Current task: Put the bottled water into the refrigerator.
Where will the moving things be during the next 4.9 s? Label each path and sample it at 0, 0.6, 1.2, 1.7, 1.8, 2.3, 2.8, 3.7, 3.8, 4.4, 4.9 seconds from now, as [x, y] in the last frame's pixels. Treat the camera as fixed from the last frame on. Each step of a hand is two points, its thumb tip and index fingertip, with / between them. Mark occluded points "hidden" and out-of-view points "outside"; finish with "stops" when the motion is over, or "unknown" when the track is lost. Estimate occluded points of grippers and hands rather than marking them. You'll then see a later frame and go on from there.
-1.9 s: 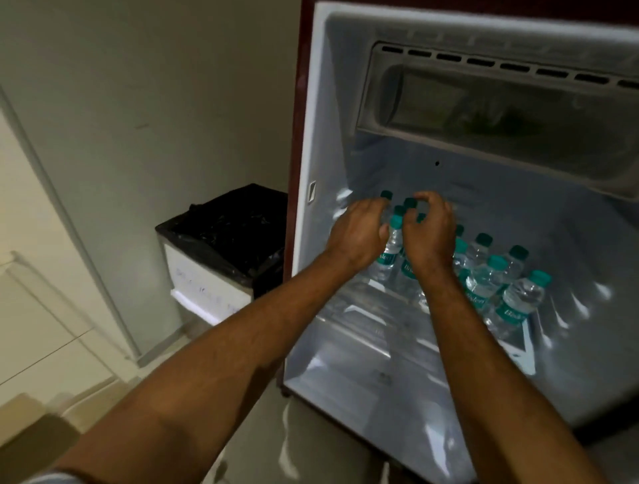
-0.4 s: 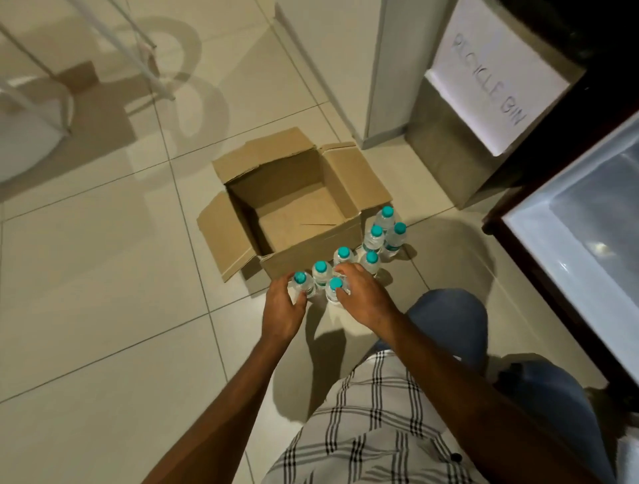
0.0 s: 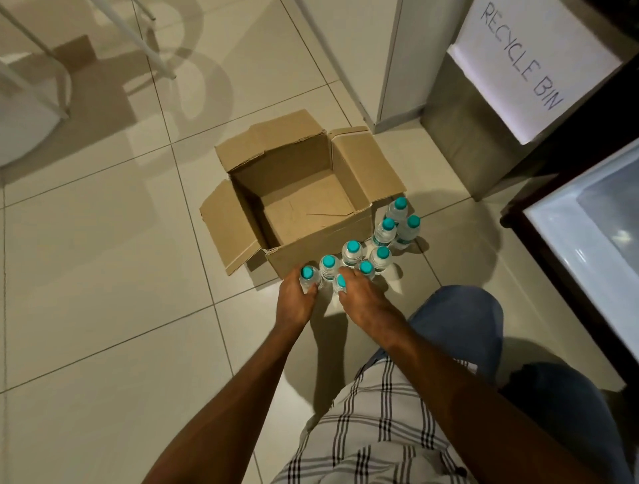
small water bottle with teal cap: [309, 278] [311, 288] [318, 302] [388, 263] [438, 246] outside hidden hidden hidden outside outside
small water bottle with teal cap: [341, 285] [341, 292] [342, 308] [423, 275] [473, 258] outside hidden hidden hidden outside outside
left hand: [319, 279]/[309, 265] [313, 287]/[308, 275] [319, 296]/[317, 283] [404, 254]/[409, 234] [451, 242]/[461, 219] outside unknown
right hand: [342, 297]/[342, 267] [345, 314]/[346, 292] [340, 305]/[339, 283] [430, 274]/[442, 243] [470, 263]/[486, 232] outside unknown

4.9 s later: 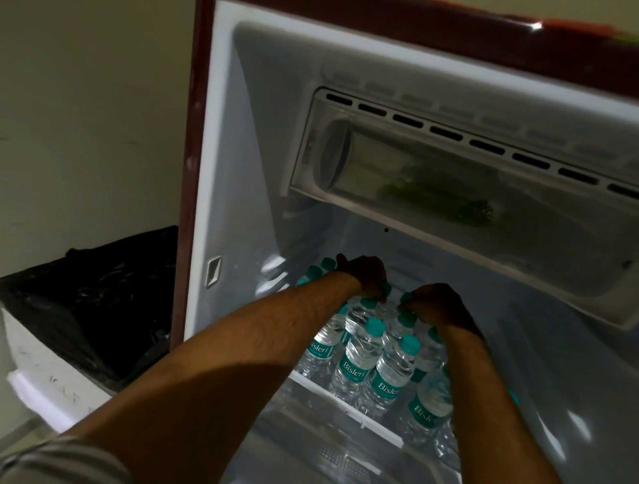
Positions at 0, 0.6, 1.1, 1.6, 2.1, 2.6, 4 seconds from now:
left hand: [387, 298]/[377, 288] [391, 288]/[385, 274] [381, 275]/[380, 251] [270, 453]/[280, 403] outside unknown
right hand: [400, 302]/[406, 304] [409, 293]/[415, 301] [420, 283]/[420, 271] [292, 435]/[310, 396] outside outside outside

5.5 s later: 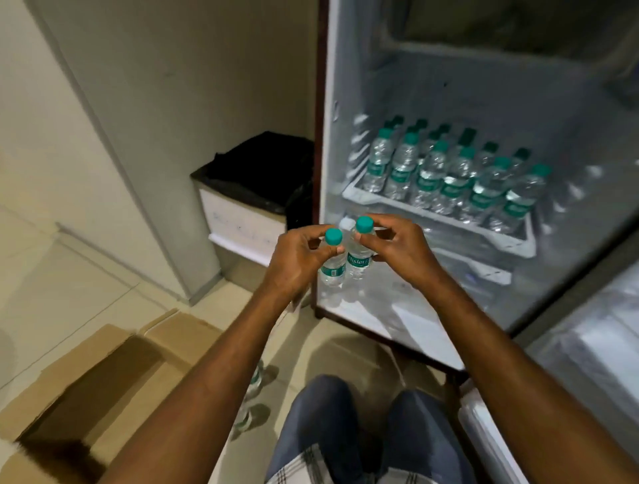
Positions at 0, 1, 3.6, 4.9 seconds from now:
small water bottle with teal cap: [332, 258] [464, 100] [490, 139] [490, 139]
small water bottle with teal cap: [359, 247] [532, 106] hidden hidden
left hand: [343, 250]/[339, 231] [473, 108]/[473, 83] [491, 117]/[484, 91] [211, 392]/[197, 376]
right hand: [357, 235]/[358, 217] [527, 105]/[554, 91] [505, 106]/[518, 108] [254, 366]/[257, 345]

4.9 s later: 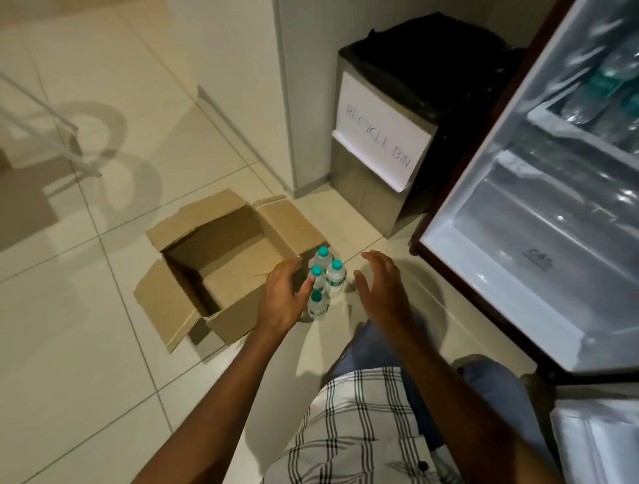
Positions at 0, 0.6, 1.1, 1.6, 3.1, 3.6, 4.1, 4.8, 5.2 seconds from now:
small water bottle with teal cap: hidden [289, 301] [290, 302] [295, 310] [636, 92] outside outside outside outside
small water bottle with teal cap: [316, 304] [316, 304] [315, 302] [314, 305] outside outside outside outside outside
left hand: [311, 280]/[301, 261] [296, 310]/[276, 295] [296, 300]/[289, 292] [299, 306]/[295, 299] [638, 105]/outside outside outside outside outside
right hand: [354, 274]/[362, 255] [312, 309]/[321, 285] [315, 305]/[319, 289] [313, 307]/[316, 290] outside outside outside outside outside

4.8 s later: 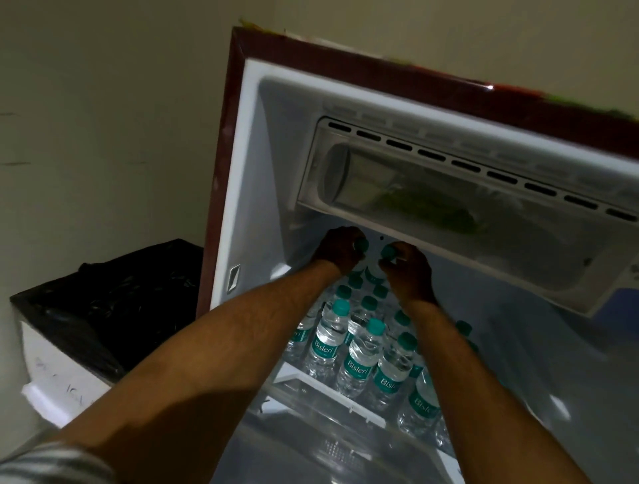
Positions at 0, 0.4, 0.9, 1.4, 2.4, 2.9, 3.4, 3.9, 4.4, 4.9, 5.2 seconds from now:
small water bottle with teal cap: [356, 250] [355, 261] [347, 270] [345, 271] [347, 295] stops
small water bottle with teal cap: [384, 260] [380, 269] [370, 280] [367, 280] [371, 303] stops
left hand: [361, 255]/[357, 240] [358, 267]/[355, 250] [351, 271]/[343, 260] [350, 267]/[343, 256] [312, 377]/[319, 345] outside outside outside outside outside outside
right hand: [383, 262]/[392, 250] [373, 273]/[379, 265] [362, 280]/[370, 277] [364, 275]/[371, 268] [362, 333]/[368, 307] outside outside outside outside outside outside

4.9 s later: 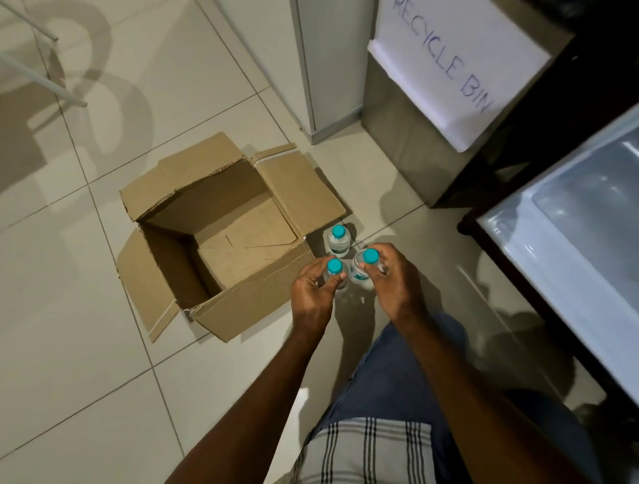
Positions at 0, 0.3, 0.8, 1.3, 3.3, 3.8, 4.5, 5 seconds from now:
small water bottle with teal cap: [335, 274] [361, 273] [542, 266] hidden hidden outside hidden hidden
small water bottle with teal cap: [366, 267] [392, 267] [615, 278] hidden hidden hidden hidden hidden
left hand: [343, 273]/[337, 257] [373, 277]/[365, 255] [571, 273]/[582, 235] unknown
right hand: [362, 267]/[371, 248] [394, 271]/[408, 247] outside unknown

